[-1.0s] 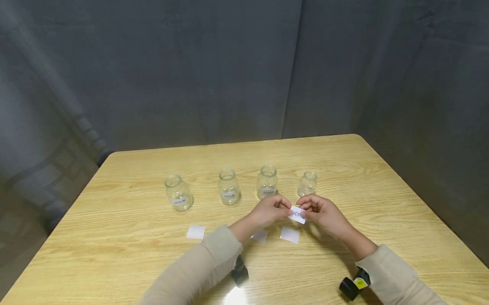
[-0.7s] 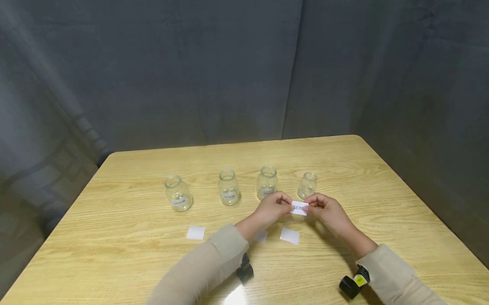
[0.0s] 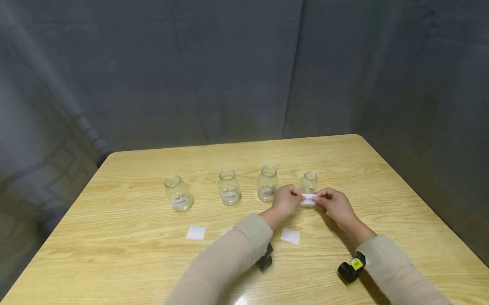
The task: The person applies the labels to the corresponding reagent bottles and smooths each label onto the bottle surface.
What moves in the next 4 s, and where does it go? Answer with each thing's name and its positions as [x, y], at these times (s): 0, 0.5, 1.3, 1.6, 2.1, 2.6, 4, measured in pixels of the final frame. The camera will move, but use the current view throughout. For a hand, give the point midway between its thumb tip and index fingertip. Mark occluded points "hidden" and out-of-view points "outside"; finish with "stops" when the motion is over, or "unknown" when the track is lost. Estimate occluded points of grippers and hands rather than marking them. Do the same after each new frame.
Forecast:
left hand: [307, 200] [308, 195] [308, 193] [306, 193] [307, 190] [306, 190] [303, 191]
right hand: [319, 199] [319, 194] [320, 193] [320, 186] [319, 188] [316, 188] [317, 194]

